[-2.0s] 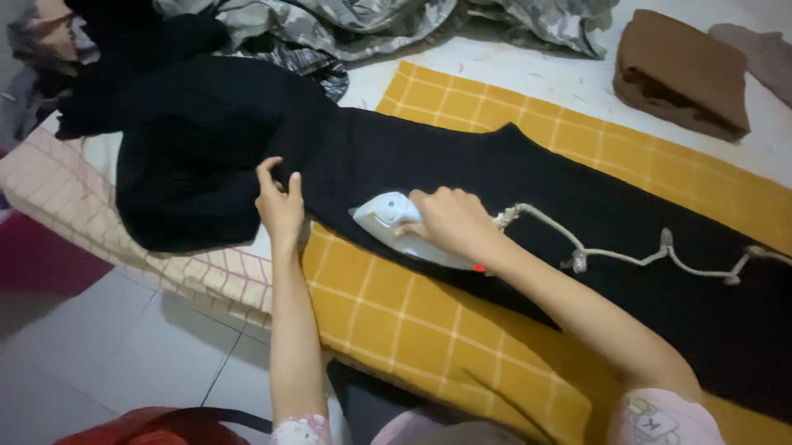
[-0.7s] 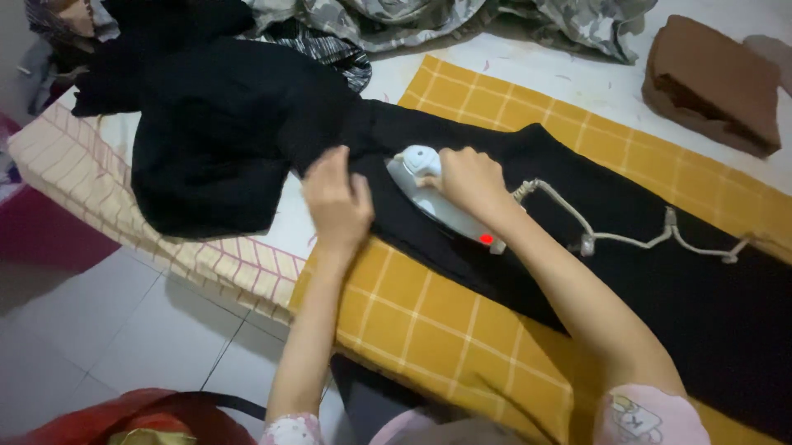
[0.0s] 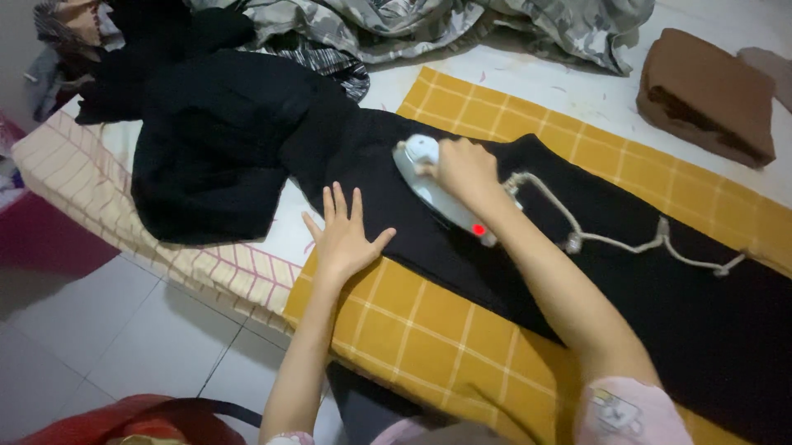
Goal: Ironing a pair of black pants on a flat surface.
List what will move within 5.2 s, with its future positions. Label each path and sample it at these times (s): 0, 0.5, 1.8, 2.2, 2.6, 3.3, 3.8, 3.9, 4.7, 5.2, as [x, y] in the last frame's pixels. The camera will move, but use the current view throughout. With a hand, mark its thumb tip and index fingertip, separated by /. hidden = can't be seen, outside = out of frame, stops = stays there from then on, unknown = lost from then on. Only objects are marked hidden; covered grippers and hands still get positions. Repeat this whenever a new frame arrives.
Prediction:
white and light-blue electric iron: [443, 185] [436, 151] [498, 167] [539, 195] [554, 165] [587, 186] [638, 238] [601, 243] [596, 259] [715, 306]
left hand: [392, 234]/[353, 189] [390, 231]/[352, 189] [381, 154]/[365, 130] [382, 154]/[366, 129] [383, 154]/[366, 129] [385, 155]/[370, 130] [420, 176]/[410, 150] [420, 183]/[412, 159] [409, 181]/[403, 153] [411, 183]/[401, 162]
right hand: [416, 172]/[445, 159] [409, 130]/[430, 121] [476, 149]/[503, 141] [514, 175]/[546, 173] [534, 142]/[555, 132] [559, 164]/[585, 159] [593, 214]/[628, 211] [566, 227]/[593, 215] [550, 242]/[586, 233] [637, 273]/[679, 267]

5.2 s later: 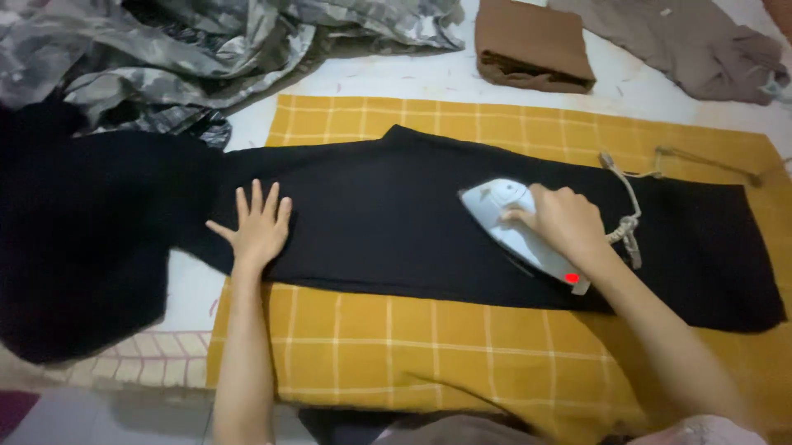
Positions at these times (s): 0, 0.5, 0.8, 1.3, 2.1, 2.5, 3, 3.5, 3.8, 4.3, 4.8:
white and light-blue electric iron: [525, 231] [577, 221] [649, 247] [762, 292] outside outside stops
black pants: [394, 216] [394, 216] [394, 216] [394, 216] [394, 216] [394, 216] [400, 218] [402, 215] [405, 210] [410, 201] [399, 193]
left hand: [286, 202]/[273, 185] [288, 201]/[274, 184] [286, 203]/[273, 185] [279, 209]/[266, 189] [154, 213]/[148, 204] [190, 205]/[180, 181] [213, 255]/[161, 241] [225, 246]/[222, 241] [216, 232]/[219, 225] [218, 121]/[212, 116] [267, 48]/[255, 40]
right hand: [499, 218]/[530, 201] [542, 203]/[578, 198] [607, 222]/[645, 225] [704, 257]/[749, 274] outside outside [750, 329]/[778, 300] [717, 352]/[724, 338] [785, 328]/[779, 321] outside [707, 70]/[721, 61]

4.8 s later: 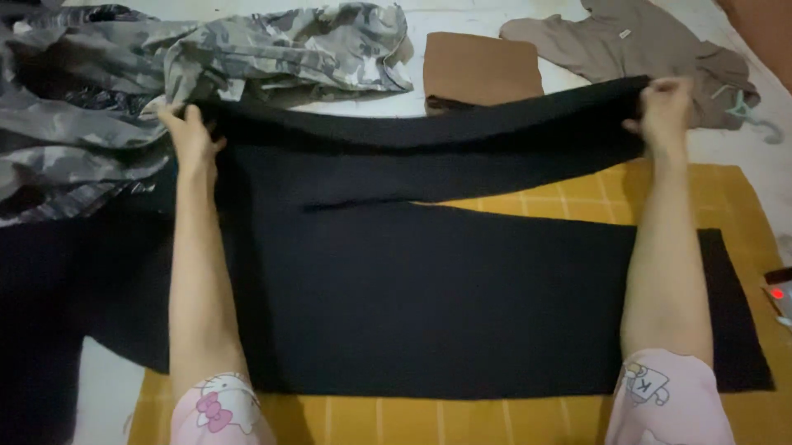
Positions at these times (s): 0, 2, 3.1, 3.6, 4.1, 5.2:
white and light-blue electric iron: [781, 297] outside [758, 332] [762, 285] [748, 283] [758, 335]
left hand: [192, 107]/[180, 99] [561, 392]/[557, 377] [521, 357]/[530, 322] outside outside outside
right hand: [648, 90]/[660, 80] outside [743, 293]/outside [749, 256]/outside [735, 256]/[783, 258] [746, 305]/outside

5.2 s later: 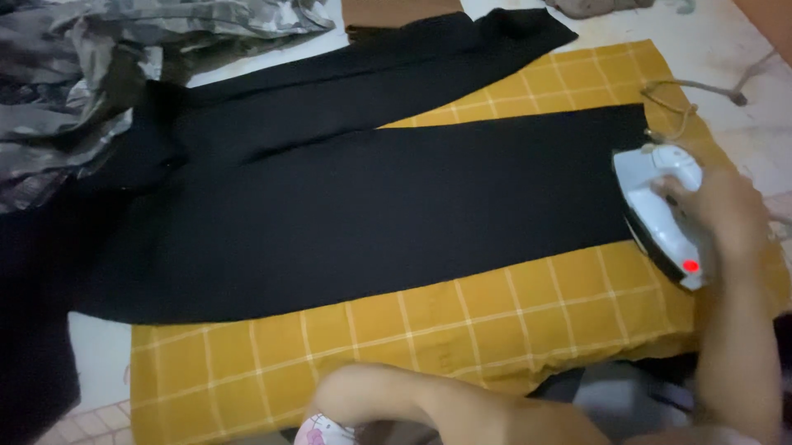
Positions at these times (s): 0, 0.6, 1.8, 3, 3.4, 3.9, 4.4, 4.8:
white and light-blue electric iron: [666, 211] [631, 152] [627, 196] [474, 181] [464, 148] [481, 161] [512, 199] [517, 150]
left hand: outside [473, 263]/[474, 233] [462, 242]/[457, 205] [387, 194]/[375, 166] stops
right hand: [655, 188]/[700, 197] [622, 131]/[664, 127] [615, 171]/[652, 177] [454, 168]/[492, 155] [444, 134]/[476, 131] [460, 146]/[495, 141] [491, 178]/[529, 173] [501, 131]/[535, 131]

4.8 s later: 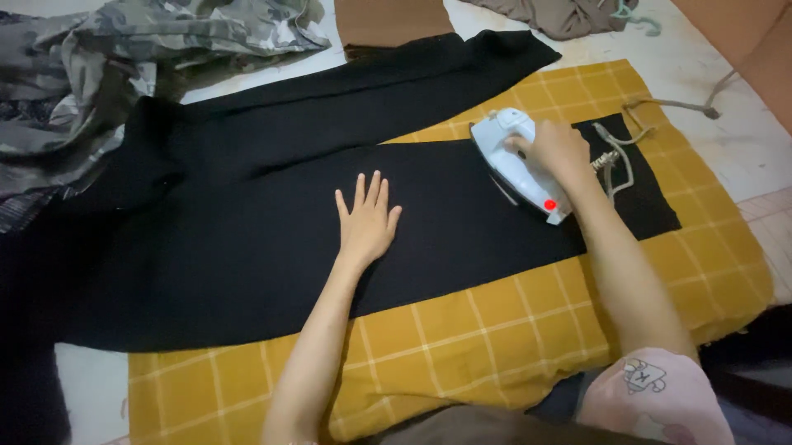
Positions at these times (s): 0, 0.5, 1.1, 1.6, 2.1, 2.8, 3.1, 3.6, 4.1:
white and light-blue electric iron: [521, 163] [553, 175] [600, 212] [609, 174] [633, 146] [646, 169] [646, 188] [531, 240] [535, 232]
left hand: [397, 207]/[382, 180] [397, 207]/[382, 181] [396, 207]/[382, 181] [396, 206]/[382, 181] [396, 207]/[381, 181] [395, 209]/[380, 182] [394, 208]/[379, 181] [423, 226]/[403, 191] [426, 232]/[406, 193]
right hand: [506, 145]/[538, 145] [537, 156]/[574, 159] [585, 187]/[622, 190] [600, 153]/[624, 153] [625, 126]/[663, 118] [638, 147]/[668, 141] [632, 170]/[669, 169] [517, 229]/[556, 221] [520, 217]/[560, 215]

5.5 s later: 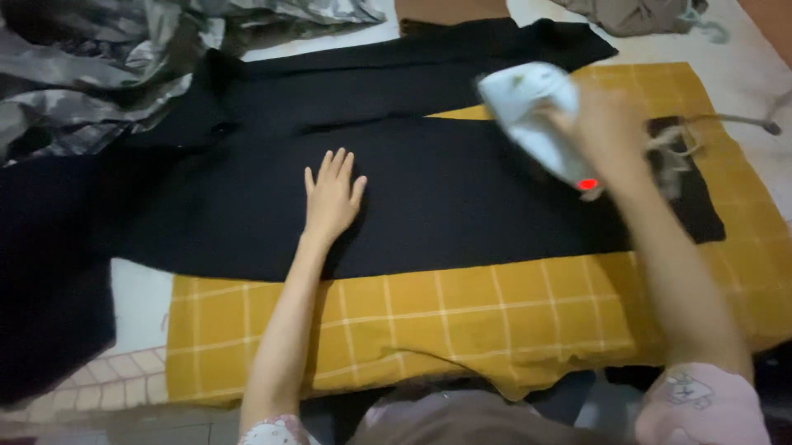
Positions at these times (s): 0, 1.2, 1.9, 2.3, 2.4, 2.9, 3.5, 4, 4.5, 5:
white and light-blue electric iron: [544, 124] [471, 155] [493, 172] [497, 175] [508, 199] [529, 157] [470, 192] [488, 220] [511, 235] [557, 166]
left hand: [363, 180]/[348, 155] [364, 186]/[346, 160] [362, 185]/[344, 160] [361, 185]/[344, 161] [360, 185]/[343, 160] [359, 185]/[341, 160] [357, 186]/[338, 162] stops
right hand: [536, 115]/[564, 107] [448, 143]/[477, 133] [474, 157]/[506, 147] [477, 162]/[510, 159] [489, 182]/[525, 176] [513, 143]/[540, 142] [454, 186]/[483, 177] [472, 221]/[506, 213] [499, 230]/[528, 219] [545, 146]/[575, 149]

